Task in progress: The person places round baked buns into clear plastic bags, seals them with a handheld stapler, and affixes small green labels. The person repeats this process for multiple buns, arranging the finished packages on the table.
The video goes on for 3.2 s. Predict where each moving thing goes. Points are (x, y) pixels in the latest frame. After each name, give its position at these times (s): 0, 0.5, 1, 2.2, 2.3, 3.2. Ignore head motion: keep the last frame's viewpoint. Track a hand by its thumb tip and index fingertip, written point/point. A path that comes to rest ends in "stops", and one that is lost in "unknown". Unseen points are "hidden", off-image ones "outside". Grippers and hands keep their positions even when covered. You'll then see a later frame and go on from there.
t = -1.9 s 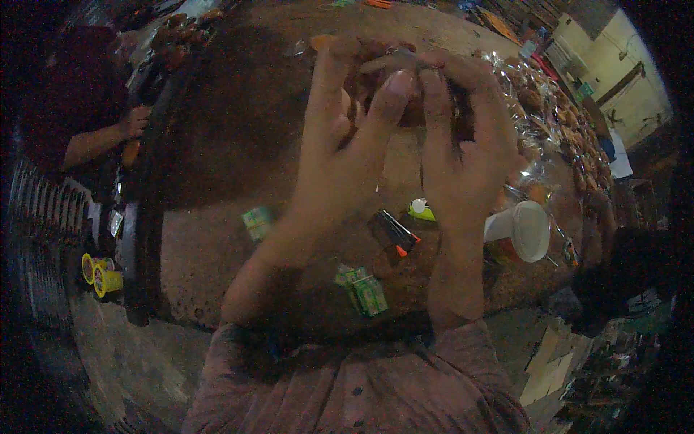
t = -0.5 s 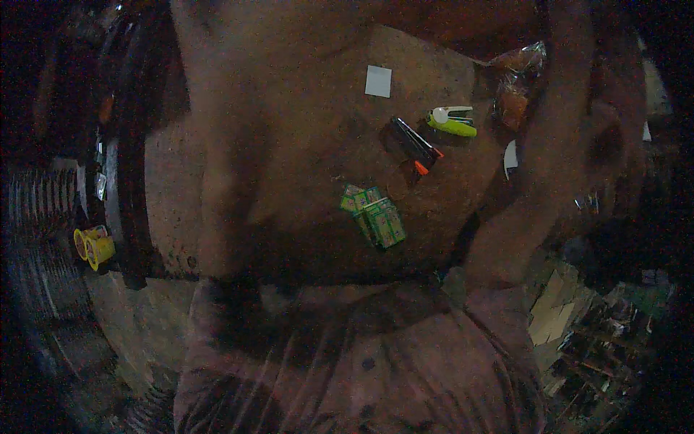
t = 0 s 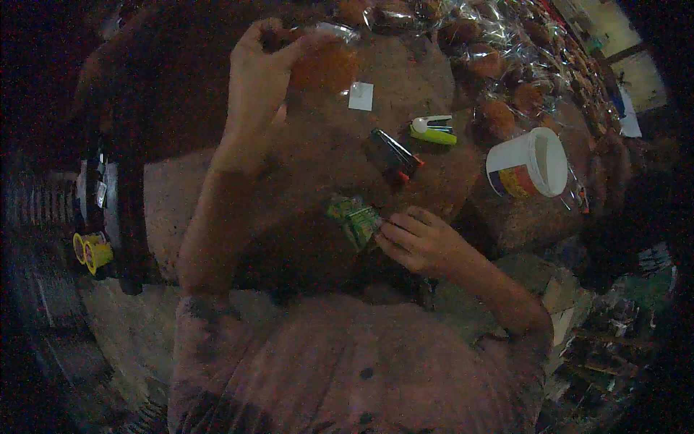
bun in clear plastic bag: (323, 65) (317, 136) (326, 135) (332, 146) (333, 146) (332, 154)
small green paper label: (361, 97) (355, 94) (316, 102) (322, 117) (324, 118) (334, 117)
left hand: (317, 33)/(297, 28) (310, 111)/(284, 115) (322, 114)/(293, 118) (317, 126)/(294, 131) (317, 127)/(295, 132) (319, 131)/(295, 136)
right hand: (396, 253)/(383, 240) (368, 90)/(373, 75) (343, 107)/(337, 90) (339, 127)/(333, 109) (339, 128)/(333, 112) (510, 17)/(516, 17)

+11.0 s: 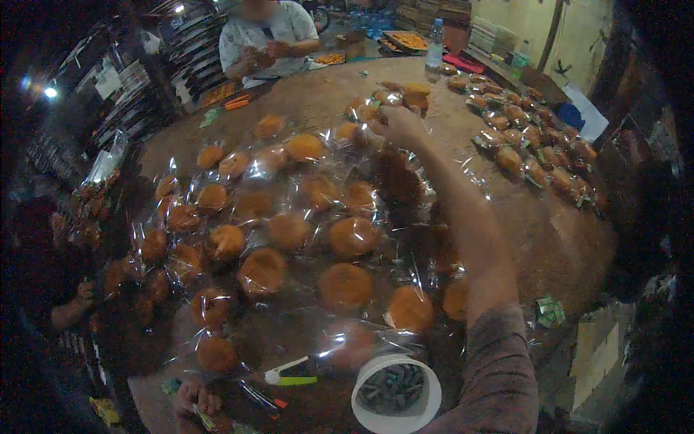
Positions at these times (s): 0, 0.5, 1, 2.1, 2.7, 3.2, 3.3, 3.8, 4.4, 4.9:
bun in clear plastic bag: hidden hidden hidden (217, 392) (218, 389) (216, 409) (218, 410) (228, 403) (232, 398) (258, 386)
small green paper label: hidden hidden hidden (212, 375) (212, 374) (209, 394) (212, 395) (219, 386) (227, 380) (260, 365)
lime green and white stapler: (291, 373) (291, 373) (291, 373) hidden (285, 351) (211, 392) (207, 395) (220, 383) (258, 373) (265, 376)
right hand: (373, 128)/(379, 118) (441, 156)/(450, 155) outside/(429, 408) (262, 393)/(245, 366) (296, 363)/(302, 337) (213, 369)/(214, 367) (208, 373)/(210, 369) (210, 366)/(225, 356) (244, 371)/(253, 347) (264, 372)/(265, 349)

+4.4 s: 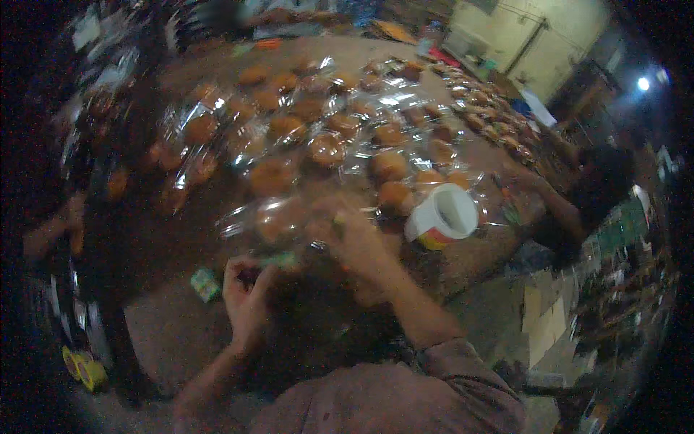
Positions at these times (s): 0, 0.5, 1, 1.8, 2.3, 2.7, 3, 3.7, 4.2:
bun in clear plastic bag: (282, 284) (321, 253) hidden hidden hidden hidden hidden hidden hidden
small green paper label: (280, 260) (328, 226) hidden hidden hidden hidden hidden hidden hidden
lime green and white stapler: (339, 220) (348, 220) (356, 219) stops
bun in clear plastic bag: (278, 220) (278, 220) (278, 220) (279, 217) (278, 206) (275, 268) (273, 229) (304, 274) (296, 284)
left hand: (271, 273)/(257, 266) (252, 263)/(250, 259) (251, 266)/(252, 269) (256, 261)/(265, 269) (250, 264)/(259, 272) (279, 272)/(268, 259) (266, 276)/(243, 248) (265, 281)/(282, 273) (264, 285)/(291, 266)
right hand: (310, 235)/(318, 211) (336, 228)/(331, 211) (386, 189)/(375, 204) (290, 244)/(289, 224) (281, 219)/(279, 210) (301, 217)/(293, 212) (294, 248)/(287, 246) (321, 234)/(320, 243) (319, 241)/(321, 252)

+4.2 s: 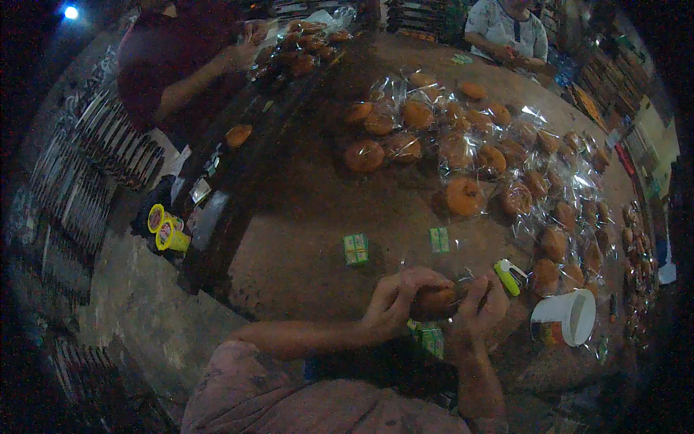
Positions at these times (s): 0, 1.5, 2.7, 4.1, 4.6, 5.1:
bun in clear plastic bag: (435, 297) (433, 304) (438, 282) (427, 285) (441, 294) (433, 291)
left hand: (415, 283)/(440, 280) (416, 291)/(425, 292) (432, 271)/(437, 258) (443, 284)/(437, 267) (447, 285)/(454, 272) (442, 288)/(447, 281)
right hand: (479, 276)/(470, 284) (431, 299)/(435, 282) (443, 275)/(451, 267) (464, 284)/(465, 276) (459, 284)/(462, 271) (451, 283)/(454, 267)

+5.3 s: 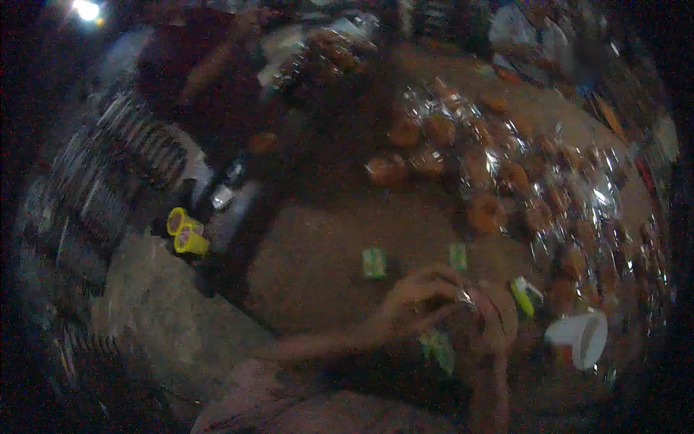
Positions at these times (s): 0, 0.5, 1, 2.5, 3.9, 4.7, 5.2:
black and orange stapler: (498, 312) (498, 312) (498, 312) hidden (506, 285) (486, 270) (461, 276)
bun in clear plastic bag: (455, 312) (437, 301) (414, 258) (433, 296) (429, 276) (440, 291) (431, 291)
small green paper label: (458, 256) (458, 256) (452, 247) (452, 276) (440, 258) (453, 273) (442, 273)
left hand: (452, 308)/(459, 298) (443, 289)/(445, 279) (412, 238)/(414, 236) (437, 283)/(442, 269) (426, 260)/(425, 256) (441, 281)/(439, 270) (439, 284)/(438, 273)
right hand: (468, 305)/(474, 290) (454, 292)/(463, 280) (454, 257)/(464, 253) (450, 283)/(455, 273) (498, 287)/(506, 276) (516, 249)/(491, 246) (495, 255)/(477, 251)

